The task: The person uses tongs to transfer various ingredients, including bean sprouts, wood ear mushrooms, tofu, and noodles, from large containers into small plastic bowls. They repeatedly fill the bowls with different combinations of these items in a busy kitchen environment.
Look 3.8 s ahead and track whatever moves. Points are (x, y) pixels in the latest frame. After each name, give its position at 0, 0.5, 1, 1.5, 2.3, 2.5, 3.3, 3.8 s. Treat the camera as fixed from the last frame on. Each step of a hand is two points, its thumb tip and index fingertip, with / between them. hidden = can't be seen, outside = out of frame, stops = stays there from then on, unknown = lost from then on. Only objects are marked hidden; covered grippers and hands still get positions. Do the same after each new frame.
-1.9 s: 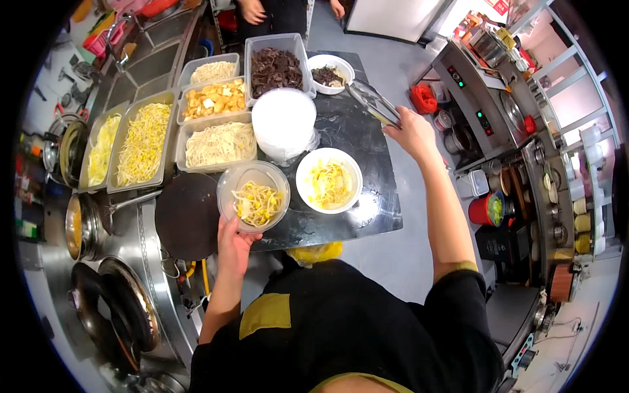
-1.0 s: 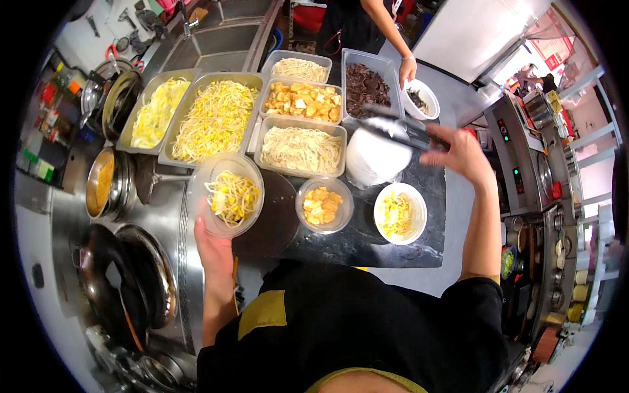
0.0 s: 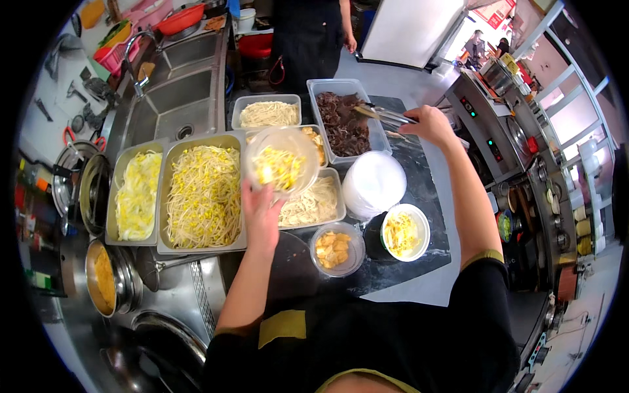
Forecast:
metal tongs with red grips: (393, 117) (363, 139) (367, 149) (377, 128) (398, 138) (383, 130) (385, 187) (276, 181)
clear plastic bowl of mixed vegetables: (280, 163) (311, 150) (309, 152) (301, 150) (300, 153) (264, 168) (215, 218) (190, 238)
left hand: (269, 187)/(255, 172) (299, 167)/(284, 155) (295, 167)/(284, 156) (288, 168)/(277, 157) (291, 175)/(271, 167) (252, 194)/(239, 180) (200, 248)/(190, 226) (179, 267)/(172, 247)
right hand: (402, 132)/(407, 118) (377, 156)/(378, 135) (379, 162)/(376, 139) (395, 150)/(399, 126) (397, 151)/(403, 135) (392, 145)/(398, 129) (404, 212)/(402, 175) (306, 205)/(291, 166)

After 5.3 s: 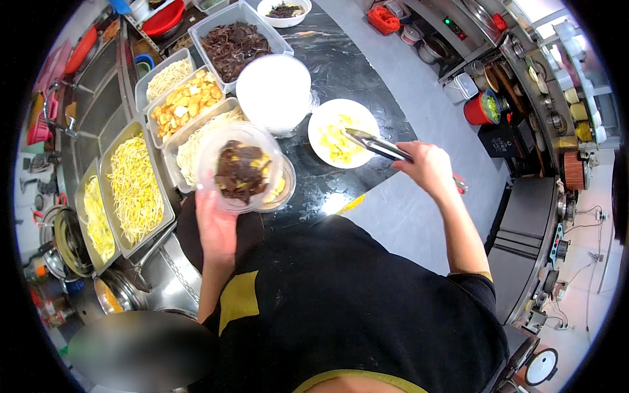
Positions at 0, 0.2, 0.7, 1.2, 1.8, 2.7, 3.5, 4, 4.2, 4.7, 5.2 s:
metal tongs with red grips: (393, 152) (408, 145) (390, 144) (372, 137) (387, 134) (376, 131) (373, 139) (388, 127) (371, 123) (398, 112) (394, 110)
clear plastic bowl of mixed vegetables: (240, 166) (278, 160) (275, 165) (268, 168) (276, 164) (302, 158) (277, 170) (276, 169) (274, 168) (281, 170) (303, 157)
left hand: (212, 194)/(211, 171) (255, 179)/(249, 159) (252, 185)/(246, 165) (248, 192)/(240, 171) (257, 188)/(249, 167) (282, 177)/(273, 162) (260, 195)/(251, 176) (260, 193)/(251, 175) (258, 193)/(248, 174) (264, 194)/(252, 178) (286, 179)/(271, 158)
right hand: (398, 163)/(403, 152) (422, 168)/(423, 145) (390, 155)/(394, 136) (374, 148)/(369, 126) (395, 144)/(392, 129) (393, 146)/(381, 120) (383, 142)/(379, 134) (397, 126)/(395, 126) (382, 124)/(371, 116) (420, 122)/(405, 99) (414, 134)/(400, 100)

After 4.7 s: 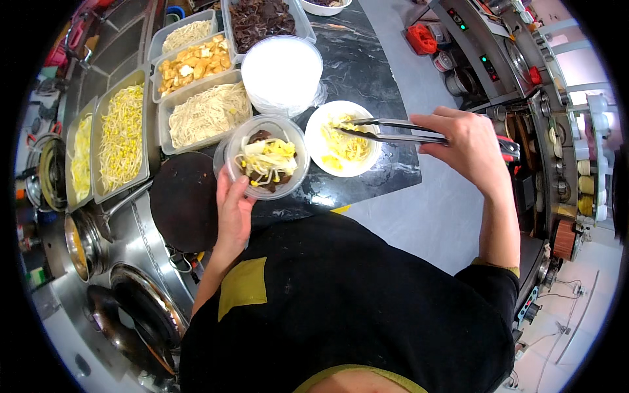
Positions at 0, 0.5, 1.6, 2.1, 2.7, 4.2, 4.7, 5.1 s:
metal tongs with red grips: (408, 132) (404, 127) (412, 133) (386, 139) (274, 143) outside outside (271, 389)
clear plastic bowl of mixed vegetables: (267, 157) (294, 150) (274, 153) (304, 147) (228, 186) outside outside (246, 392)
left hand: (243, 177)/(237, 156) (269, 167)/(261, 142) (251, 174)/(243, 151) (276, 163)/(270, 140) (212, 215)/(202, 196) unknown
right hand: (429, 150)/(419, 120) (418, 159)/(414, 119) (431, 153)/(425, 126) (405, 165)/(398, 126) (324, 139)/(282, 100) outside outside/(229, 392) outside/(257, 385)

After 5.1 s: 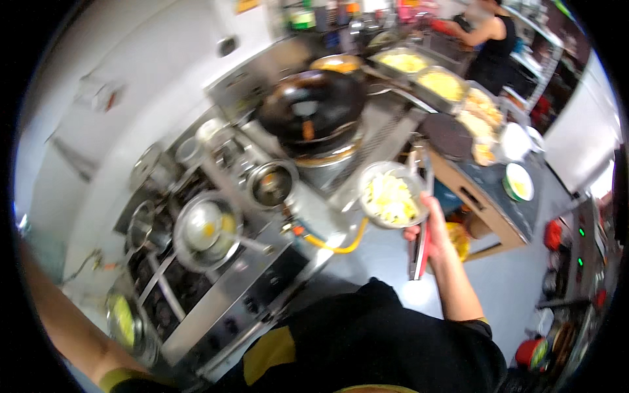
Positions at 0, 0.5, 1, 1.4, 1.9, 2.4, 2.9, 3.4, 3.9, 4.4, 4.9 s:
metal tongs with red grips: (423, 211) (491, 208) (523, 191) (512, 159) (542, 212) (542, 212) (541, 209) (542, 205) (564, 201) (567, 172) (558, 154)
clear plastic bowl of mixed vegetables: (391, 195) (472, 191) (508, 175) (496, 143) (488, 146) (493, 150) (500, 151) (498, 152) (507, 166) (519, 170) (516, 145)
right hand: (430, 192)/(412, 201) (494, 196)/(482, 201) (522, 181)/(512, 183) (512, 153)/(504, 157) (537, 214)/(544, 208) (539, 214)/(542, 213) (539, 209)/(539, 209) (543, 206)/(542, 206) (563, 206)/(565, 199) (567, 181)/(571, 170) (559, 164)/(561, 151)

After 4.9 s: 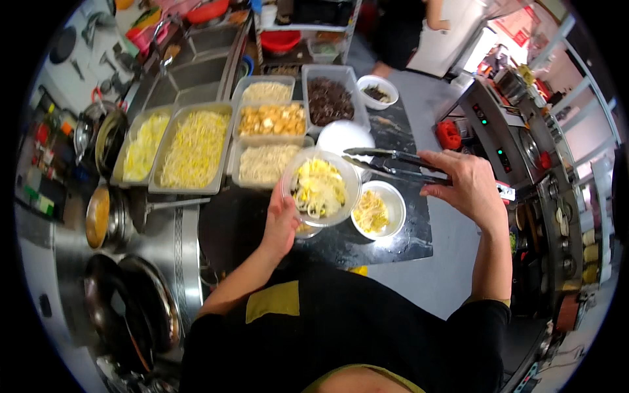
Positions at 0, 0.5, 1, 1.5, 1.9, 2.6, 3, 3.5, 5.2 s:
metal tongs with red grips: (415, 169) (314, 181) (324, 172) (349, 173) (317, 157) (330, 199) (344, 217) (330, 193) (273, 149)
clear plastic bowl of mixed vegetables: (320, 187) (270, 194) (255, 169) (291, 143) (259, 180) (195, 223) (234, 209) (268, 202) (222, 231)
left hand: (288, 197)/(288, 176) (237, 201)/(248, 182) (234, 165)/(253, 155) (261, 139)/(279, 135) (233, 186)/(242, 171) (162, 230)/(172, 215) (206, 214)/(207, 203) (233, 200)/(245, 190) unknown
right hand: (424, 194)/(420, 158) (324, 202)/(311, 168) (302, 201)/(317, 178) (330, 206)/(348, 187) (335, 185)/(345, 146) (333, 214)/(332, 191) (342, 228)/(342, 208) (344, 219)/(340, 173) (287, 163)/(286, 133)

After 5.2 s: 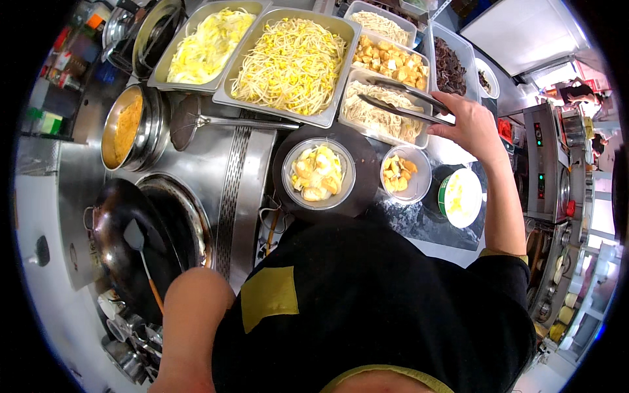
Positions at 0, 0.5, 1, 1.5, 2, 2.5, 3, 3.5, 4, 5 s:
metal tongs with red grips: (418, 106) (474, 128) (483, 219) (487, 220) (443, 191) (434, 195) (438, 203) (442, 207) (509, 121) (499, 92)
clear plastic bowl of mixed vegetables: (318, 174) (318, 174) (318, 174) (317, 174) (321, 174) (332, 163) (335, 161) (341, 160) (327, 163) (324, 168)
right hand: (432, 130)/(437, 96) (475, 147)/(482, 117) (476, 230)/(489, 219) (485, 237)/(495, 214) (441, 199)/(446, 190) (426, 204)/(438, 189) (434, 211)/(442, 204) (432, 225)/(451, 202) (506, 137)/(513, 130) (500, 102)/(504, 101)

